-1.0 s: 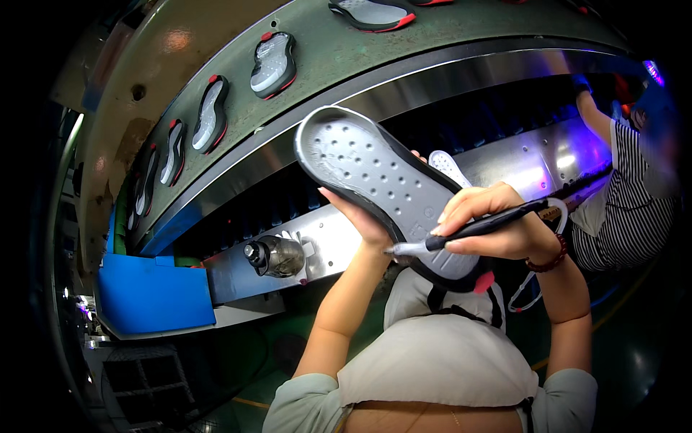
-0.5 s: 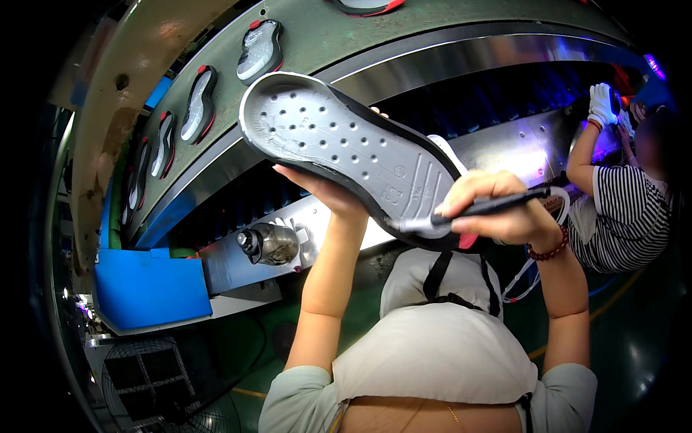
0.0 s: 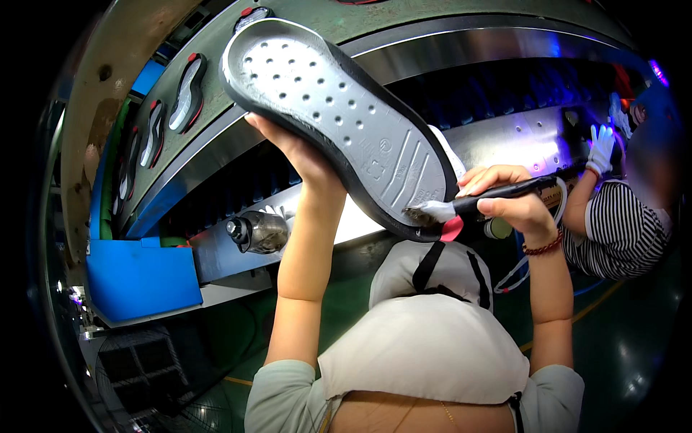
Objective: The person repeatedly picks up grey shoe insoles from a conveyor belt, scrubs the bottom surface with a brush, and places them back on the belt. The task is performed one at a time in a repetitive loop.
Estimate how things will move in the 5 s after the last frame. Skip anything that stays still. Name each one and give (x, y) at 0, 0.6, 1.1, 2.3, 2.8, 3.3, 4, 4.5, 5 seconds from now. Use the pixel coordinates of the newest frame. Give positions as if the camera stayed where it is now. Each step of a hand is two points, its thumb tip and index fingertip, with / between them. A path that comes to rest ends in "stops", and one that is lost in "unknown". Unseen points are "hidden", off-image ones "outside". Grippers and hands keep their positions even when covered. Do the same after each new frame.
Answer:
grey shoe sole with black rim and red tip: (344, 128) (384, 90) (397, 87) (443, 185) (395, 172) (432, 171) (420, 160) (378, 132) (368, 122)
black-handled brush: (481, 198) (444, 225) (462, 205) (516, 194) (491, 202) (457, 127) (468, 178) (475, 190) (510, 196)
left hand: (249, 120)/(305, 74) (330, 158)/(376, 125) (335, 145)/(364, 116) (372, 179)/(400, 171) (343, 163)/(383, 147) (376, 149)/(430, 140) (350, 143)/(416, 119) (310, 134)/(385, 90) (289, 125)/(362, 75)
right hand: (482, 209)/(472, 196) (442, 238)/(439, 220) (457, 217)/(450, 200) (513, 211)/(500, 200) (492, 218)/(484, 193) (441, 130)/(440, 117) (452, 193)/(445, 180) (463, 202)/(460, 186) (501, 215)/(496, 197)

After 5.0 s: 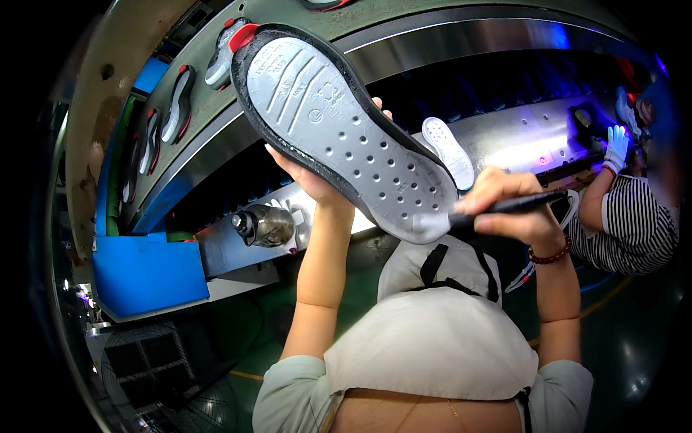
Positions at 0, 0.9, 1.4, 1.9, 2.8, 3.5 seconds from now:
grey shoe sole with black rim and red tip: (344, 135) (446, 131) (441, 194) (439, 189) (456, 190) (309, 32)
black-handled brush: (487, 211) (472, 204) (505, 220) (516, 191) (520, 209) (540, 208)
left hand: (267, 144)/(337, 87) (382, 157)/(415, 143) (418, 170)/(430, 181) (385, 182)/(394, 179) (400, 194)/(426, 195) (261, 70)/(288, 41)
right hand: (476, 229)/(471, 212) (469, 221)/(461, 208) (495, 237)/(485, 231) (510, 207)/(503, 199) (513, 222)/(505, 205) (545, 212)/(542, 202)

